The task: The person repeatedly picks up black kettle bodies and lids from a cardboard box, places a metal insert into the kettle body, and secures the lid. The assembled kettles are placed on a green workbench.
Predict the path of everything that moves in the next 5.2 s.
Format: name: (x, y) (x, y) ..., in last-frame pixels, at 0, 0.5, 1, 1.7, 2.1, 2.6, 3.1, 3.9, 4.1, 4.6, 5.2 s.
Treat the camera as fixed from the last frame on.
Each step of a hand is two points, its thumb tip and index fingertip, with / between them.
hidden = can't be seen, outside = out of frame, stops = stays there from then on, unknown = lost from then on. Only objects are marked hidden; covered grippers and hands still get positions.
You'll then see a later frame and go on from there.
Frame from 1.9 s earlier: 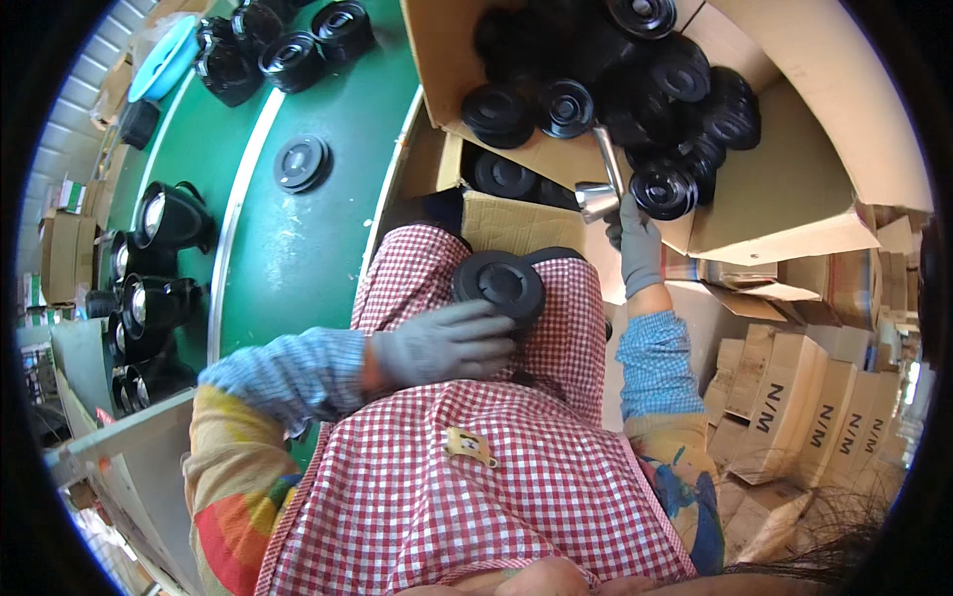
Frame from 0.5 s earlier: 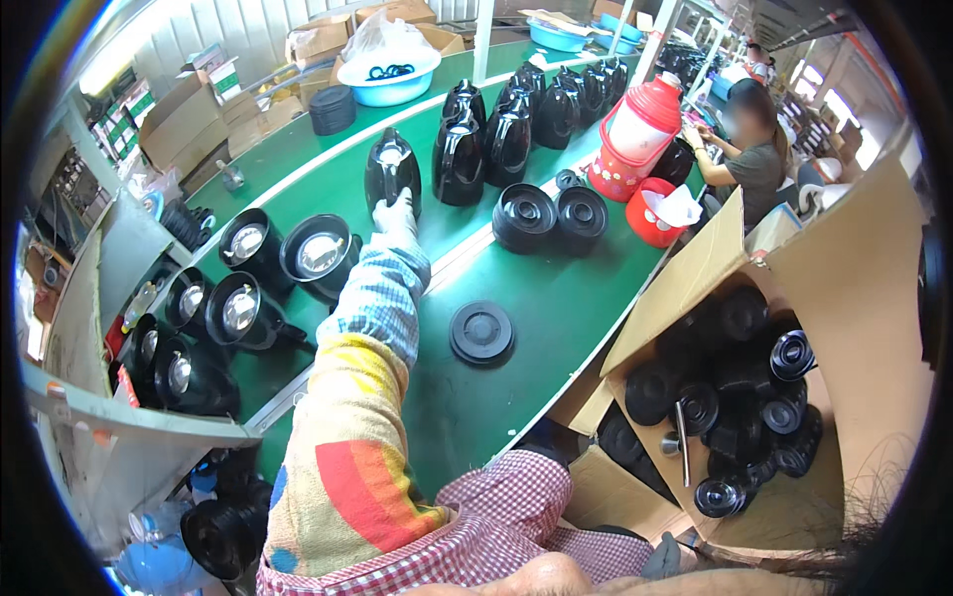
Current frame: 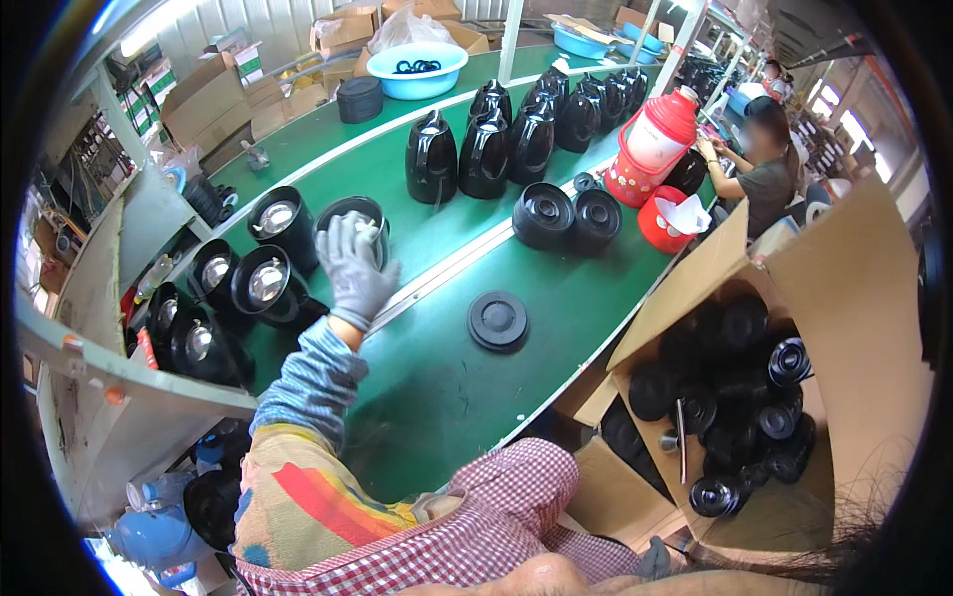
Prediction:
black kettle body: (353, 238) (465, 312) (565, 589) (549, 564) (576, 557) (576, 557) (568, 569) stops
round black lid: (497, 320) (497, 320) (497, 320) (497, 320) (506, 321) (603, 504) (584, 561) stops
left hand: (396, 265)/(378, 228) (449, 358)/(455, 326) (520, 563)/(544, 567) (564, 518)/(587, 519) (536, 367)/(536, 334) (567, 486)/(588, 470) (584, 536)/(585, 539) (569, 540)/(578, 536) (563, 548)/(575, 540) (560, 539)/(574, 529) (579, 525)/(595, 512)
right hand: (646, 549)/(649, 539) (646, 536)/(649, 522) (613, 558)/(608, 525) (571, 569)/(590, 552) (628, 552)/(632, 528) (658, 531)/(646, 500) (587, 555)/(587, 558) (568, 572)/(588, 537) (568, 564)/(585, 530) (583, 548)/(591, 527) (576, 560)/(614, 523)

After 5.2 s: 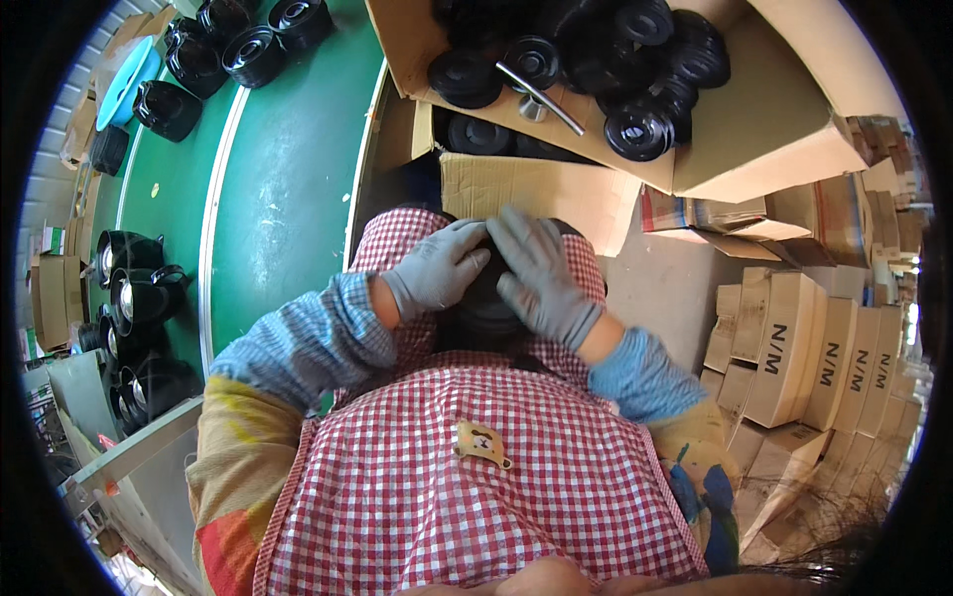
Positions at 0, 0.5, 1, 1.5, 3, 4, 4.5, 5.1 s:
metal T-handle wrench: (538, 100) (538, 100) (538, 100) (538, 100) (519, 194) (502, 257) (499, 241) (493, 266)
black kettle body: (485, 310) (502, 276) (488, 300) (502, 270) (489, 286) stops
round black lid: (488, 280) (506, 259) (492, 272) (509, 254) (491, 267) stops
left hand: (480, 249)/(491, 224) (513, 228)/(507, 214) (510, 258)/(521, 244) (544, 230)/(536, 226) (447, 171)/(469, 133) (512, 196)/(515, 185) (554, 349)/(547, 325) (466, 278)/(471, 224)
right hand: (497, 287)/(505, 217) (442, 358)/(404, 294) (513, 332)/(474, 253) (443, 327)/(404, 299) (558, 200)/(545, 176) (503, 259)/(470, 196) (496, 199)/(460, 187) (511, 263)/(524, 229)

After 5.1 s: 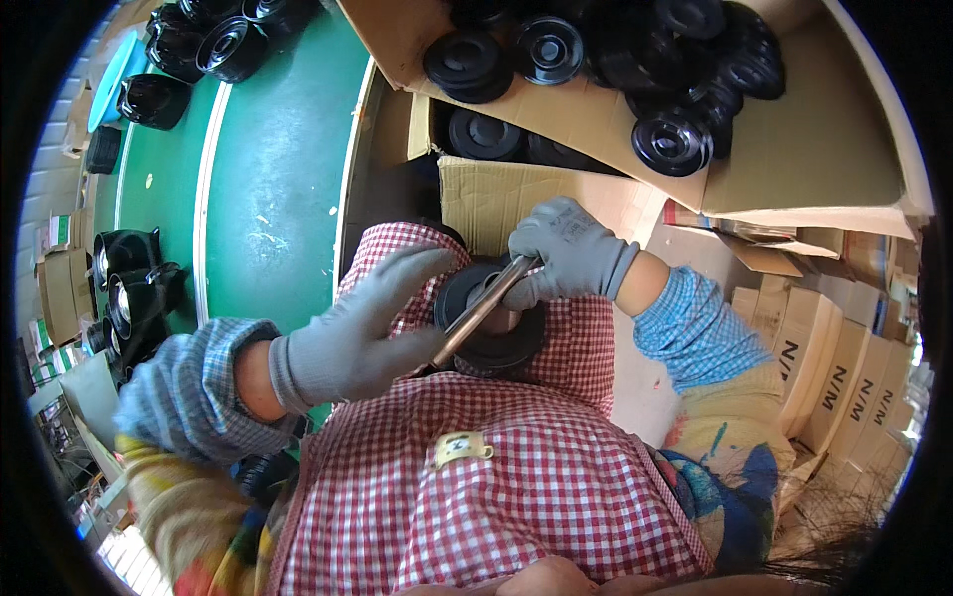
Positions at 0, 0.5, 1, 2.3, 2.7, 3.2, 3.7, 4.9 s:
metal T-handle wrench: (485, 308) (494, 300) (533, 194) (571, 97) stops
black kettle body: (488, 328) (488, 328) (488, 328) (147, 149) (142, 136) stops
black kettle body: (127, 253) (127, 253) (127, 253) (127, 253) (127, 253) (98, 217) (442, 292) (498, 319)
left hand: (446, 353)/(455, 283) (454, 327)/(473, 292) (422, 290)/(430, 259) (142, 171)/(139, 178) (138, 166)/(120, 176) (108, 229)/(100, 210) (408, 364)/(408, 349) (477, 327)/(501, 291)
right hand: (505, 309)/(525, 259) (505, 336)/(486, 275) (560, 221)/(561, 182) (567, 243)/(572, 217) (579, 250)/(582, 230) (561, 245)/(564, 224) (511, 261)/(526, 185) (678, 132)/(692, 110)

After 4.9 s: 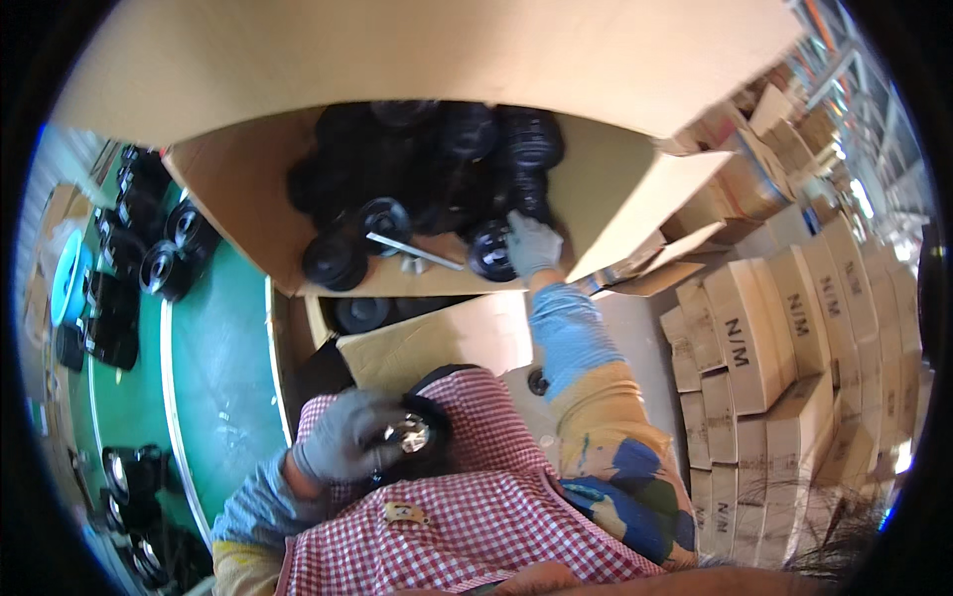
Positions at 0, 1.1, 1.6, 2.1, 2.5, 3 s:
black kettle body: (410, 438) (406, 444) (408, 462) stops
round black lid: (496, 250) (234, 389) stops
round black lid: hidden (411, 387) (412, 436) (409, 435) stops
left hand: (395, 447)/(398, 415) (286, 389)/(276, 361) (377, 415)/(406, 419) (382, 423)/(400, 421) (384, 432)/(403, 428) (405, 451)/(382, 375)
right hand: (512, 236)/(518, 212) (432, 396)/(430, 367) (431, 427)/(422, 433) (425, 426)/(432, 432) (428, 430)/(430, 432) (427, 422)/(404, 398)

